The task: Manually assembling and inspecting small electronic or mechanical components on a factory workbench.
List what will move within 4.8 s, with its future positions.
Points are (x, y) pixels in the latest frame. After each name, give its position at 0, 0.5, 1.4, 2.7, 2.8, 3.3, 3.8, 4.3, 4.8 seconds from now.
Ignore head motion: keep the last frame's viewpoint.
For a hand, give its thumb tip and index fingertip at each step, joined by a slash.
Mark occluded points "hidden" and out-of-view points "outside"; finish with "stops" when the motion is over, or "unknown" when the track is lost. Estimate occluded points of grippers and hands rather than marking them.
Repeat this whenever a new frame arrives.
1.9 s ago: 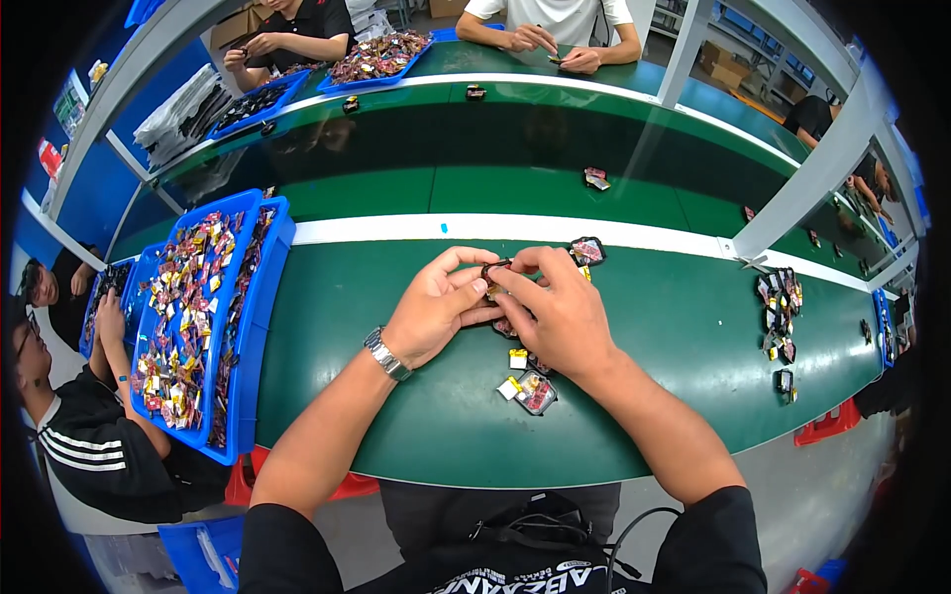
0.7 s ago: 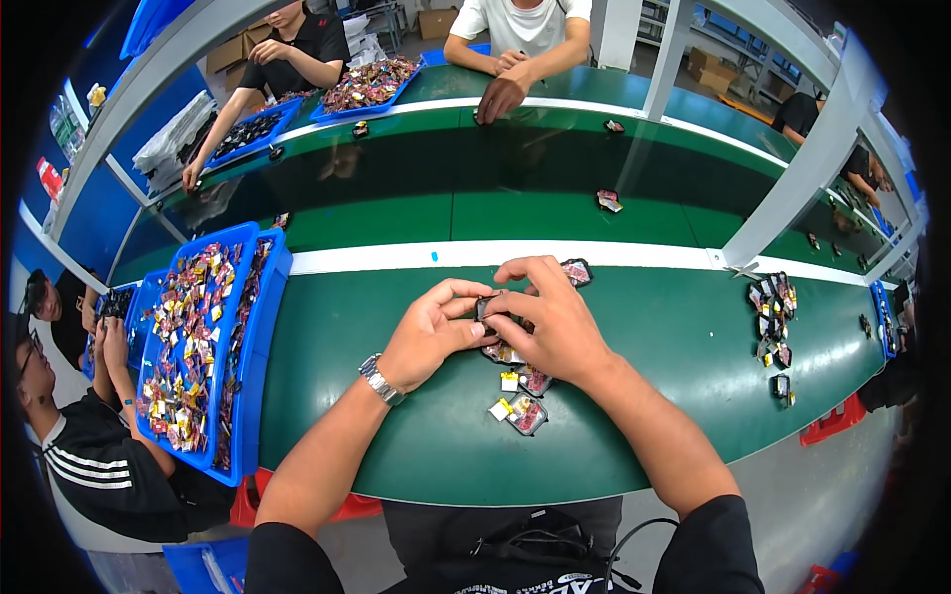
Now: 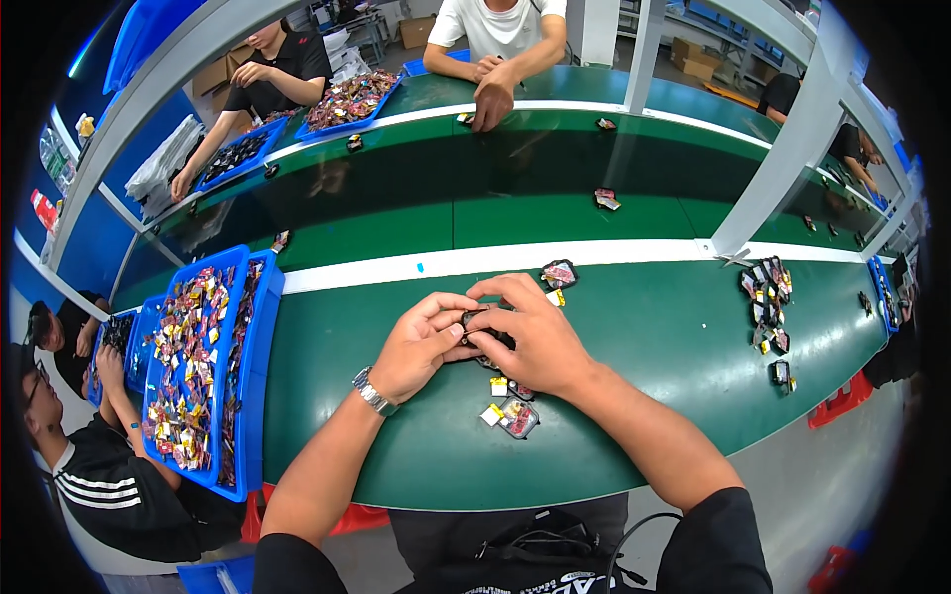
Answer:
small black plastic housing with wires and tags: (484, 328) (492, 322) (477, 321) (432, 325) (434, 326) (450, 331) (477, 247) (558, 226) (558, 226)
left hand: (463, 324)/(475, 304) (457, 322)/(469, 302) (446, 318)/(451, 297) (459, 314)/(467, 295) (462, 313)/(468, 296) (462, 315)/(467, 304) (443, 297)/(443, 271) (444, 298)/(453, 286) (452, 308)/(461, 294)
right hand: (482, 337)/(479, 328) (478, 335)/(472, 324) (472, 339)/(463, 321) (479, 324)/(476, 307) (478, 323)/(477, 308) (482, 317)/(483, 306) (511, 231)/(514, 226) (564, 271)/(561, 241) (568, 284)/(558, 243)

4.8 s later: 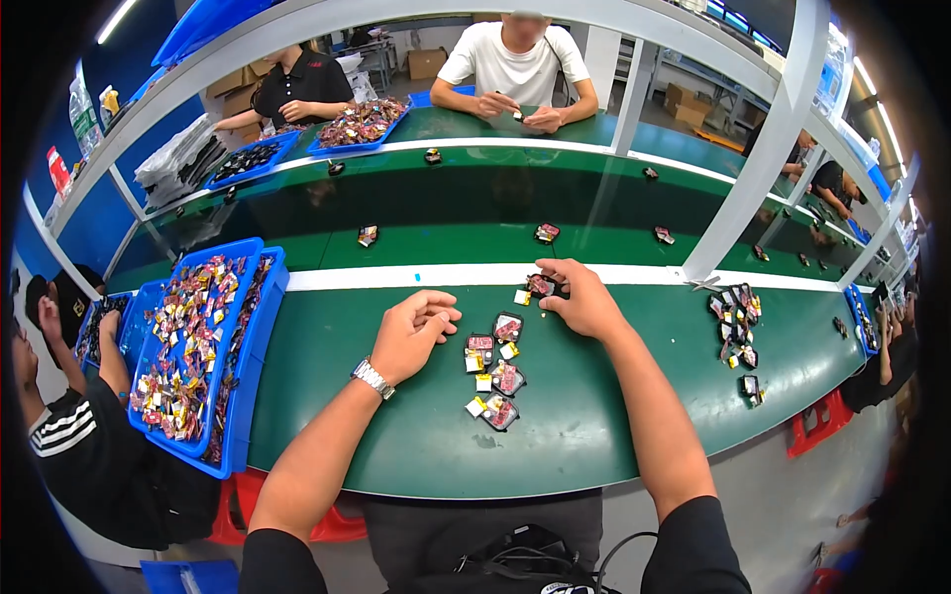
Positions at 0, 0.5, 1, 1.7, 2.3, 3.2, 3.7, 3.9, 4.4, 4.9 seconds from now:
small black plastic housing with wires and tags: (542, 285) (476, 343) (476, 327) (478, 327) (481, 328) (482, 332) (478, 334) (481, 326) stops
left hand: (443, 316)/(452, 304) (461, 319)/(478, 318) (462, 333)/(474, 311) (463, 336)/(474, 313) (462, 336)/(473, 314) (459, 335)/(472, 317) (458, 334)/(468, 319) (457, 331)/(468, 316) stops
right hand: (548, 304)/(541, 266) (502, 360)/(468, 320) (489, 349)/(488, 334) (483, 340)/(479, 332) (479, 341)/(478, 335) (475, 342)/(472, 332) (476, 341)/(470, 332) (482, 339)/(478, 330) (477, 341)/(466, 332) (479, 332)/(477, 320)

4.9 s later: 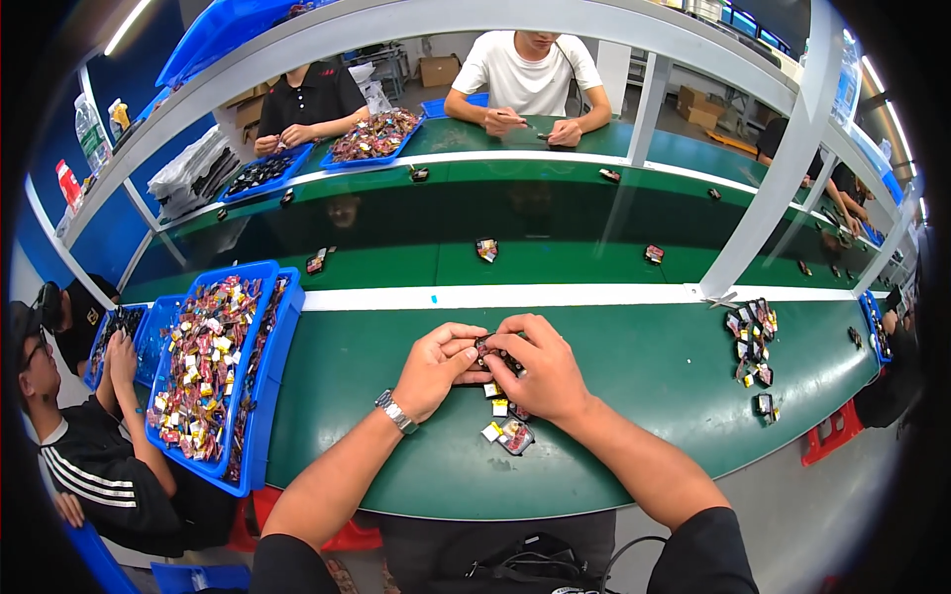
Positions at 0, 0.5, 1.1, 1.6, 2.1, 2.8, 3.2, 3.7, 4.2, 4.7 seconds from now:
small black plastic housing with wires and tags: (493, 353) (489, 357) (491, 356) (553, 310) (606, 266) stops
small black plastic housing with wires and tags: (486, 249) (486, 249) (486, 249) (486, 249) (554, 291) (481, 377) (414, 385) (448, 349) (459, 352) (465, 351)
left hand: (474, 348)/(484, 334) (476, 350)/(484, 337) (472, 346)/(476, 336) (438, 315)/(442, 306) (433, 312)/(436, 304) (470, 324)/(484, 309) (481, 341)/(489, 310) (487, 348)/(498, 317) (489, 355)/(499, 326) (485, 357)/(498, 326)
right hand: (497, 356)/(495, 344) (492, 356)/(493, 348) (488, 349)/(487, 336) (577, 235)/(594, 227) (531, 277)/(541, 257) (512, 338)/(501, 313) (508, 339)/(497, 323) (508, 340)/(504, 325) (506, 350)/(502, 337) (510, 363)/(509, 352)

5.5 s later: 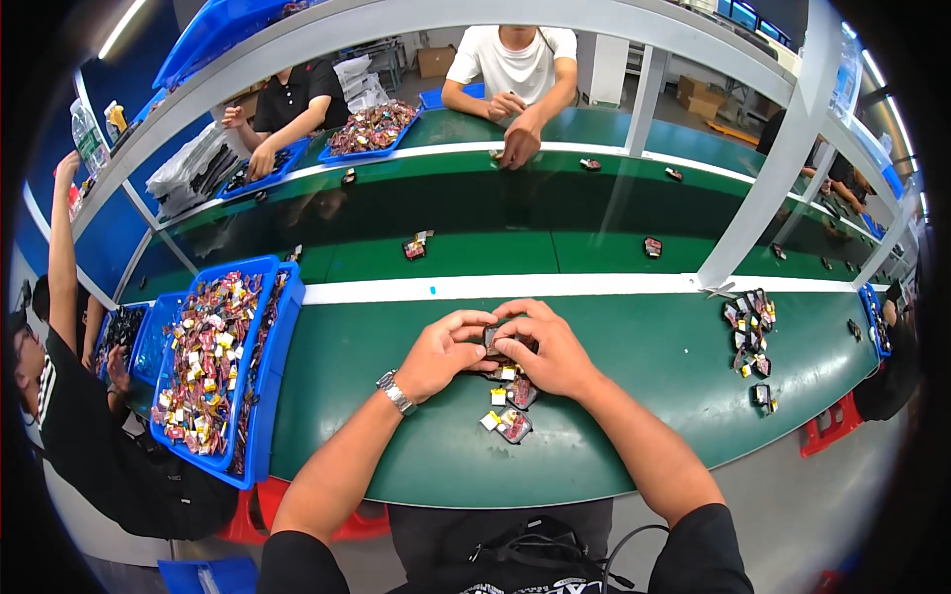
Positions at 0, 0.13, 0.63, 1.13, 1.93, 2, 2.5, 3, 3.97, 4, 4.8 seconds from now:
small black plastic housing with wires and tags: (495, 340) (498, 342) (498, 343) (496, 345) (500, 337) (500, 338) (498, 339) (493, 335) (489, 338) (490, 338) (519, 291)
left hand: (483, 349)/(495, 321) (484, 350)/(496, 322) (487, 350)/(495, 324) (486, 349)/(496, 328) (485, 340)/(490, 324) (483, 339)/(490, 323) (480, 340)/(484, 323) (477, 332)/(486, 316) (481, 333)/(488, 319) (482, 333)/(488, 319) (471, 312)/(475, 297)
right hand: (503, 347)/(499, 343) (502, 345)/(499, 343) (502, 348)/(499, 345) (500, 356)/(499, 352) (498, 350)/(493, 339) (496, 350)/(491, 339) (497, 350)/(490, 338) (497, 341)/(491, 328) (498, 339)/(496, 325) (498, 339)/(496, 325) (535, 280)/(533, 272)

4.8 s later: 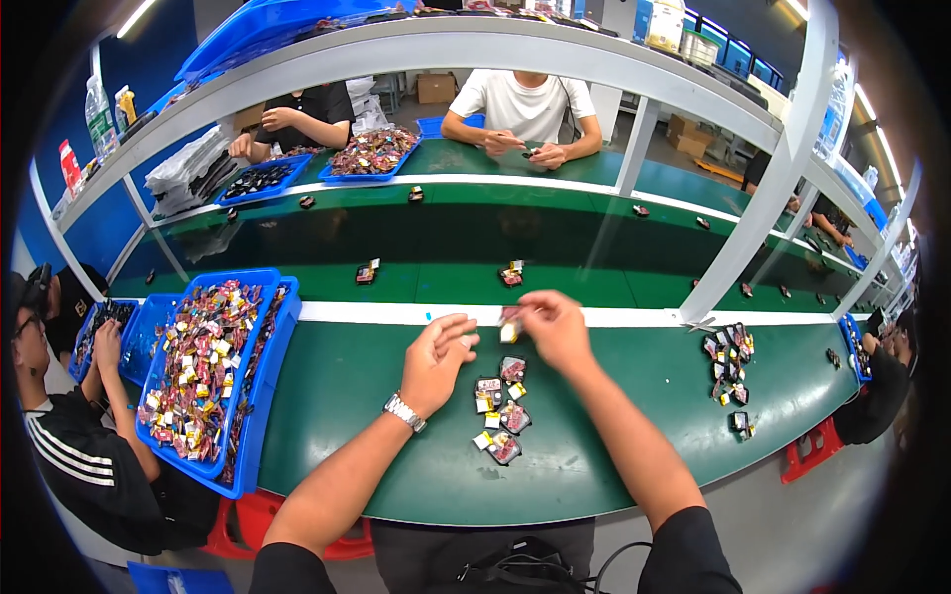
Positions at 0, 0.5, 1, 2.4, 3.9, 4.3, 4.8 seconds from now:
small black plastic housing with wires and tags: (513, 321) (574, 307) (673, 284) stops
small black plastic housing with wires and tags: (511, 275) (513, 276) (480, 381) (499, 357) (514, 360) stops
left hand: (465, 339)/(469, 325) (455, 334)/(461, 328) (462, 341)/(481, 354) (477, 368)/(485, 343) (468, 359)/(475, 344) stops
right hand: (526, 312)/(525, 304) (521, 278)/(541, 265) (497, 381)/(493, 332) (492, 368)/(489, 360) (485, 375)/(483, 367) stops

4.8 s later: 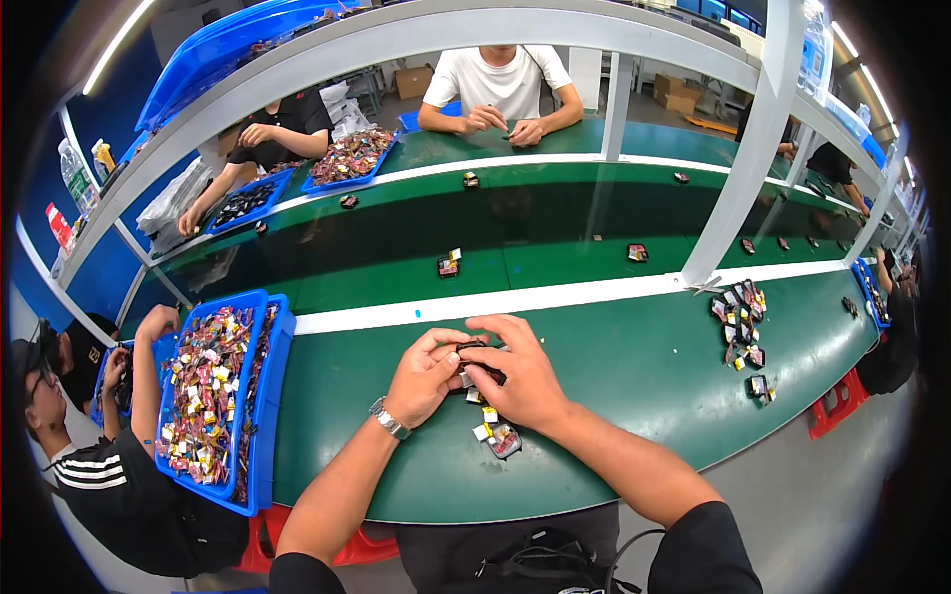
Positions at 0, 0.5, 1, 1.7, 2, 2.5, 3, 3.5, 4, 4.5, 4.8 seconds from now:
small black plastic housing with wires and tags: (475, 362) (480, 359) (477, 362) (472, 356) (468, 357) (465, 354) (471, 355) (474, 355) (582, 234) (578, 258) (578, 258)
small black plastic housing with wires and tags: (449, 266) (449, 266) (449, 266) (449, 266) (449, 266) (449, 266) (449, 266) (449, 266) (449, 266) (466, 329) (452, 366)
left hand: (458, 354)/(466, 337) (460, 356)/(469, 339) (459, 357)/(466, 340) (457, 352)/(464, 335) (456, 350)/(466, 332) (463, 351)/(469, 334) (466, 353)/(471, 337) (468, 354)/(471, 335) (450, 344)/(456, 329) (438, 328)/(455, 327) (461, 349)/(480, 343)
right hand: (476, 369)/(468, 355) (479, 367)/(472, 356) (479, 367)/(475, 355) (475, 365)/(468, 350) (479, 354)/(478, 343) (479, 353)/(477, 342) (481, 351)/(485, 341) (482, 351)/(486, 342) (566, 244)/(581, 242) (498, 333)/(501, 298) (494, 368)/(479, 337)

